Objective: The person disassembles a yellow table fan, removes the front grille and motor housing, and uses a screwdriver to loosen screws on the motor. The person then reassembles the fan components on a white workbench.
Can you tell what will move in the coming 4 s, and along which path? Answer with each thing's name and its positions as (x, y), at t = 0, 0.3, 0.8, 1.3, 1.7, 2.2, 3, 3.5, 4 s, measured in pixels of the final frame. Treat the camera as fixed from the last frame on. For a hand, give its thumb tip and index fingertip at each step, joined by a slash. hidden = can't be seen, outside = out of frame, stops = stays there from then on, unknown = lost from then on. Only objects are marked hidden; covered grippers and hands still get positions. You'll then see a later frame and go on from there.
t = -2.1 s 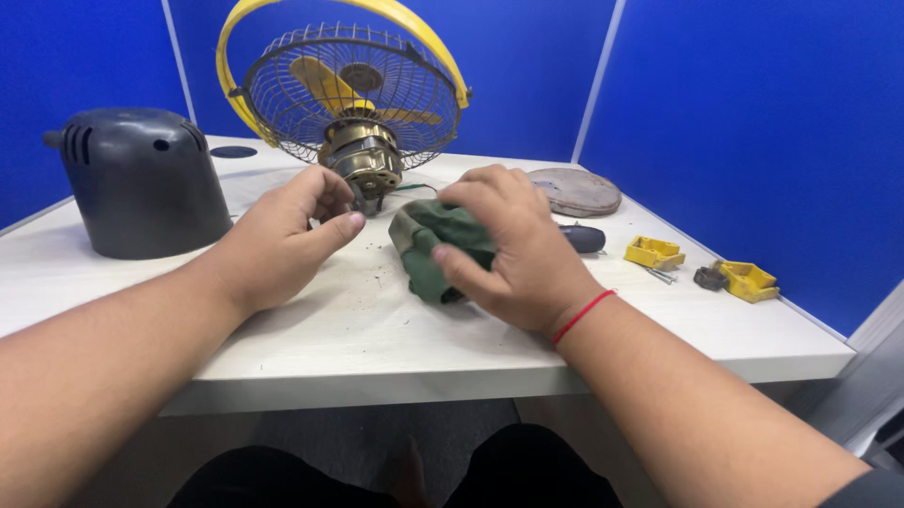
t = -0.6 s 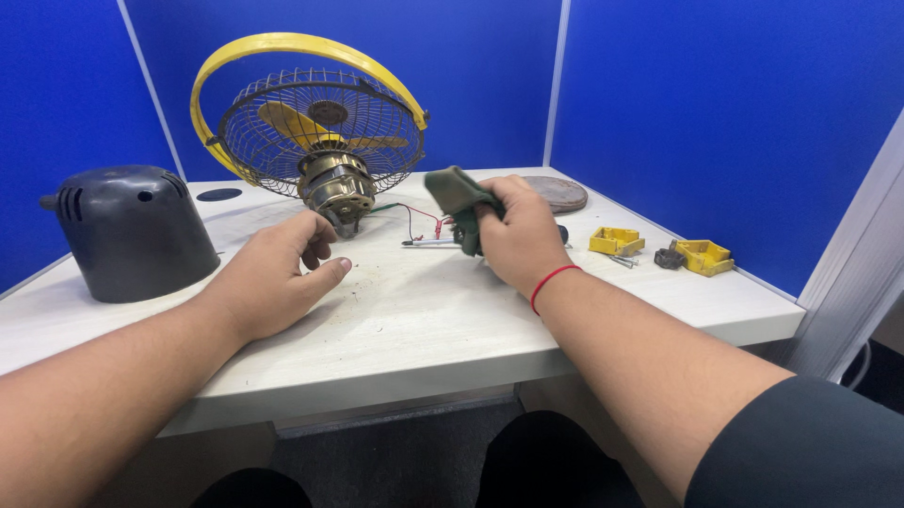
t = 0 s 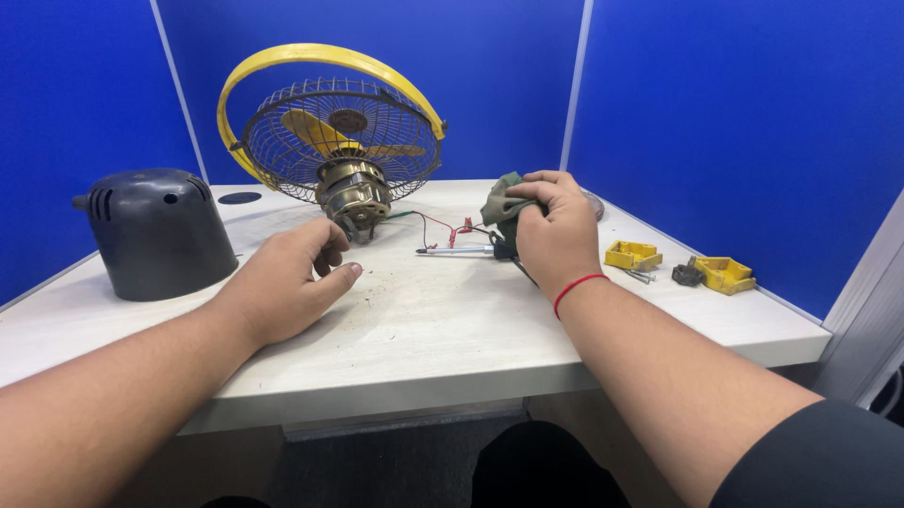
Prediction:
green cloth: (506, 209) (506, 202) (481, 219) (502, 230) (516, 222) (509, 221) (494, 219) (493, 213) (487, 210)
left hand: (356, 272)/(339, 256) (357, 271)/(340, 255) (368, 273)/(351, 258) (362, 265)/(350, 253) (353, 257)/(340, 249) (346, 256)/(336, 245) stops
right hand: (530, 209)/(508, 196) (509, 214)/(507, 187) (476, 219)/(486, 227) (497, 240)/(513, 237) (525, 227)/(517, 203) (508, 228)/(518, 191) (501, 219)/(487, 206) (500, 210)/(504, 193) (505, 233)/(488, 202)

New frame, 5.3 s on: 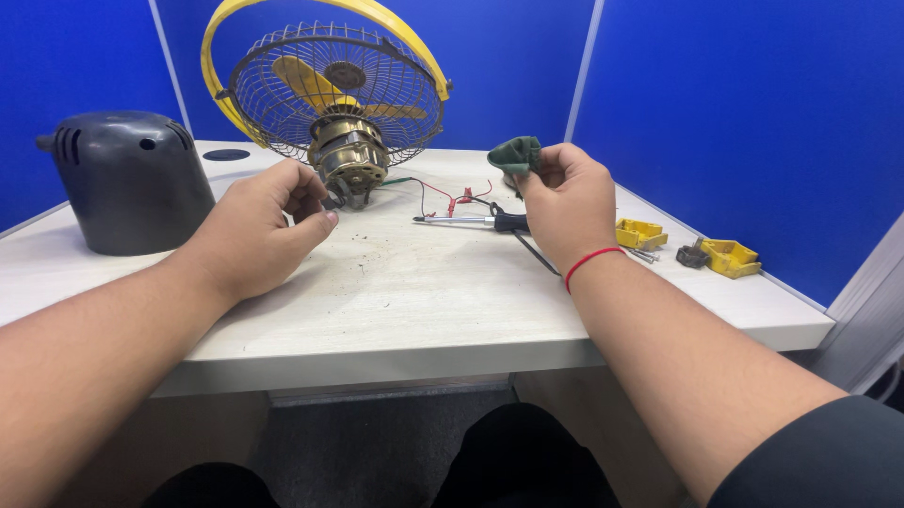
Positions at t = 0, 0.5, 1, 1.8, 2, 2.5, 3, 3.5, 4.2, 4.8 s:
green cloth: (514, 157) (545, 132) (633, 151) (627, 191) stops
black-handled screwdriver: (497, 222) (497, 222) (497, 222) (492, 201) (503, 132) (519, 134) (522, 155) (557, 167) (561, 163) (553, 163)
black plastic motor housing: (131, 182) (131, 182) (131, 182) (131, 182) (131, 182) (37, 175) (157, 185) stops
left hand: (334, 221)/(321, 207) (340, 226)/(328, 212) (340, 222)/(328, 205) (317, 217)/(304, 198) (292, 195)/(273, 181) (171, 152)/(177, 172) (253, 169)/(229, 172) (301, 112)/outside (303, 100)/(274, 41) (336, 157)/(332, 87)
right hand: (516, 168)/(516, 166) (550, 138)/(560, 135) (645, 129)/(686, 78) (537, 217)/(520, 202) (522, 170)/(518, 156) (519, 149)/(521, 142) (512, 183)/(511, 174) (507, 189)/(505, 186) (502, 190)/(502, 185) (499, 192)/(498, 187)

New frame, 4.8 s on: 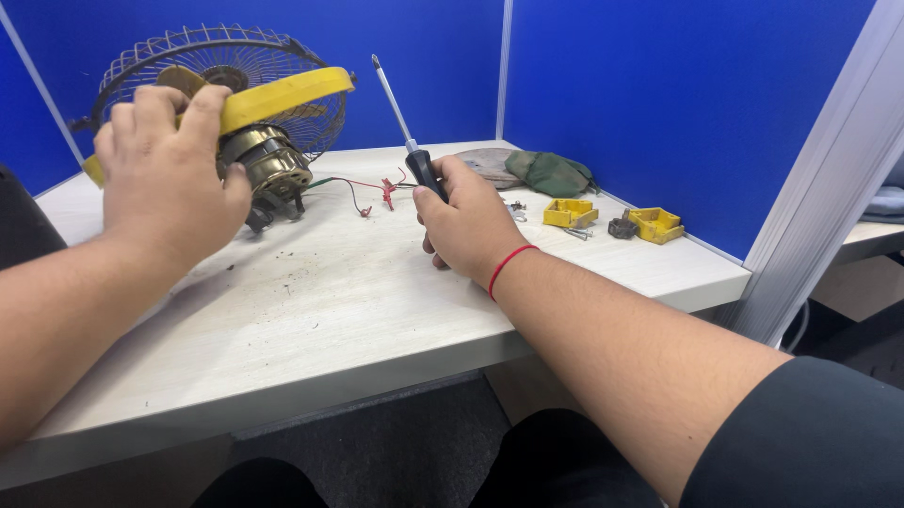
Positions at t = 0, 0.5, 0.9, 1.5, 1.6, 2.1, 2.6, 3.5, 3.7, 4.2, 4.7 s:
black-handled screwdriver: (418, 161) (423, 158) (430, 155) (429, 193) (428, 194) (422, 206) (427, 208) (430, 213) (423, 212) (413, 232) (413, 232)
yellow table fan: (251, 130) (252, 130) (248, 131) (240, 127) (238, 126) (239, 130) (246, 132) (258, 135) (253, 135) (236, 133) (230, 132)
front wire grille: (223, 73) (222, 71) (219, 76) (212, 72) (211, 72) (212, 78) (220, 80) (237, 85) (232, 83) (212, 77) (202, 75)
left hand: (237, 172)/(218, 95) (275, 206)/(249, 127) (264, 179)/(231, 124) (245, 194)/(213, 138) (246, 195)/(212, 139) (244, 201)/(214, 146) (244, 206)/(214, 148) (240, 191)/(214, 152) (242, 194)/(217, 156) (218, 186)/(214, 167) (216, 183)/(216, 166)
right hand: (416, 190)/(417, 185) (420, 188)/(420, 180) (427, 187)/(430, 181) (442, 223)/(440, 194) (444, 226)/(438, 199) (438, 233)/(433, 211) (434, 231)/(435, 213) (425, 231)/(428, 219) (419, 228)/(425, 220) (414, 189)/(426, 193) (341, 78)/(352, 65)

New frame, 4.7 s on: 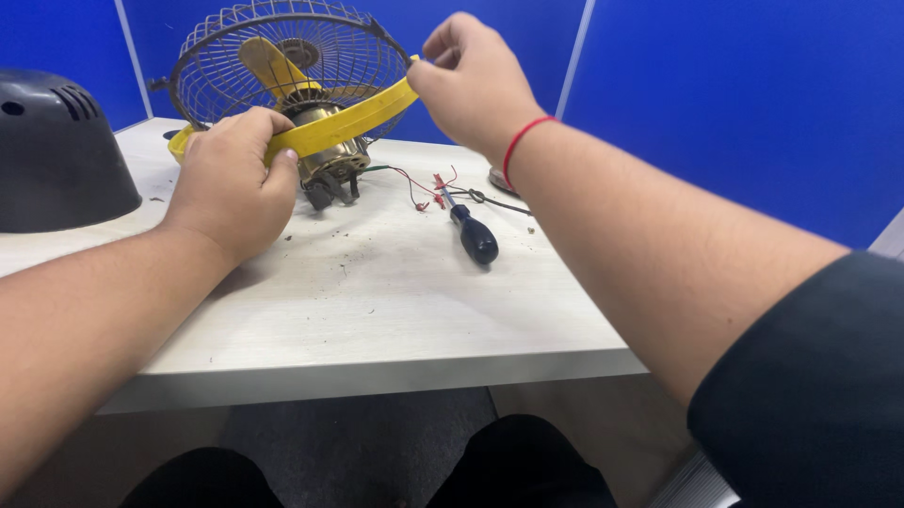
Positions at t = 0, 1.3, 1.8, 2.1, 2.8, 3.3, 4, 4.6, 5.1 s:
yellow table fan: (308, 109) (297, 115) (302, 117) (302, 118) (306, 123) (347, 126) (349, 133) (349, 140) (356, 153)
front wire grille: (292, 52) (273, 48) (277, 50) (278, 52) (279, 42) (334, 54) (335, 62) (278, 72) (411, 69)
left hand: (288, 155)/(289, 139) (258, 132)/(184, 47) (238, 134)/(192, 63) (233, 134)/(191, 63) (167, 87)/(78, 73) (205, 72)/(204, 90) (206, 46)/(202, 74) (201, 120)/(212, 100) (244, 135)/(243, 122)
right hand: (420, 74)/(432, 62) (339, 9)/(355, 21) (325, 5)/(356, 15) outside/(359, 21) (402, 16)/(410, 19) (459, 8)/(460, 25) (463, 19)/(473, 50) (314, 39)/(325, 25) (201, 125)/(260, 45)

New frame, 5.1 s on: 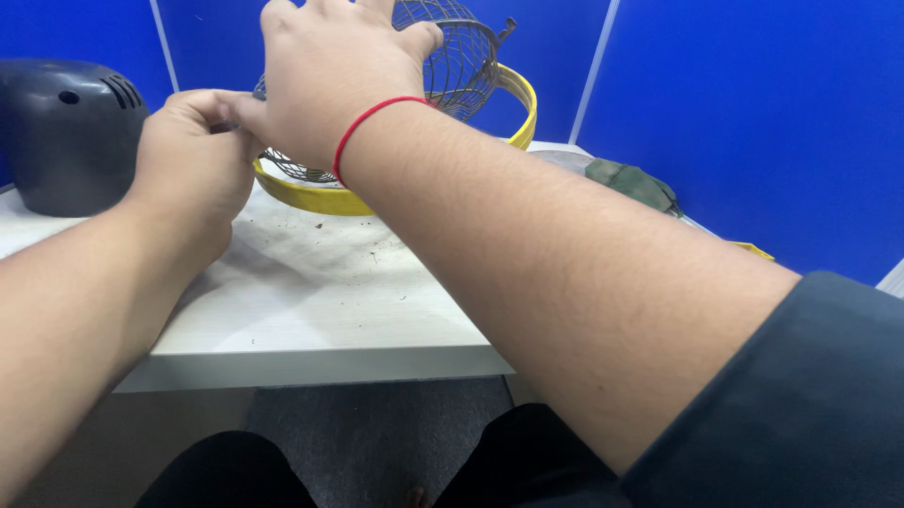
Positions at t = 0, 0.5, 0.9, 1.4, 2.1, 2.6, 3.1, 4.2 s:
yellow table fan: (381, 141) (390, 132) (392, 131) (391, 131) (390, 135) (389, 135) (381, 145) (420, 136)
front wire grille: (438, 56) (427, 53) (432, 53) (433, 50) (438, 42) (435, 41) (378, 74) (407, 60)
left hand: (272, 123)/(271, 109) (284, 128)/(285, 129) (288, 133)/(295, 131) (291, 141)/(299, 128) (292, 140)/(294, 120) (290, 140)/(287, 117) (272, 149)/(235, 96) (250, 129)/(271, 135)
right hand: (232, 112)/(290, 31) (254, 114)/(297, 59) (250, 125)/(307, 83) (262, 125)/(323, 90) (270, 130)/(336, 89) (279, 133)/(321, 42) (302, 97)/outside (479, 110)/(519, 53)

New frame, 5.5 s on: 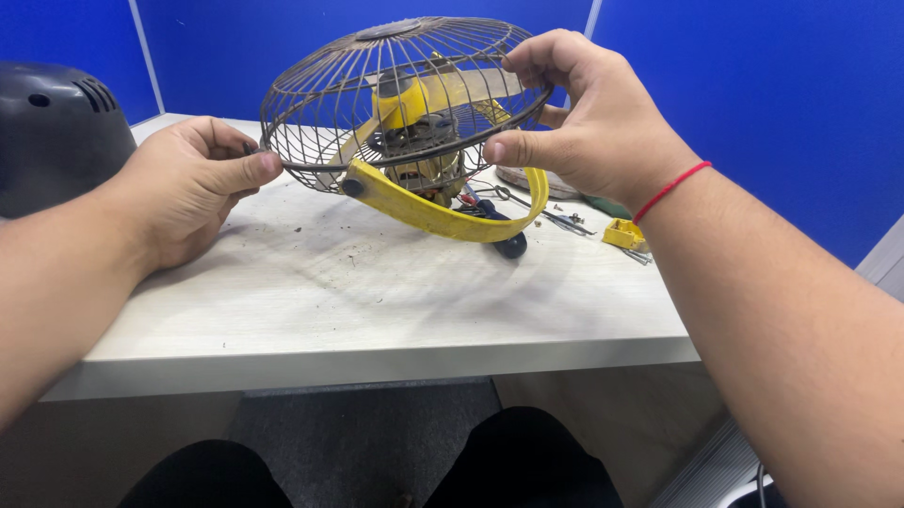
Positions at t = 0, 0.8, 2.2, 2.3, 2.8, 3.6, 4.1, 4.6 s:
front wire grille: (398, 59) (399, 54) (389, 59) (387, 57) (306, 22) (589, 31) (563, 140) (563, 169)
left hand: (272, 158)/(263, 146) (267, 151)/(243, 138) (263, 138)/(266, 145) (263, 137)/(264, 143) (275, 147)/(254, 136) (278, 152)/(255, 137) (279, 153)/(256, 135) (277, 157)/(249, 132)
right hand: (488, 157)/(502, 68) (487, 164)/(505, 69) (460, 140)/(489, 56) (459, 127)/(487, 48) (391, 21)/(435, 24) (607, 50)/(651, 66) (542, 161)/(581, 157) (562, 156)/(581, 147)

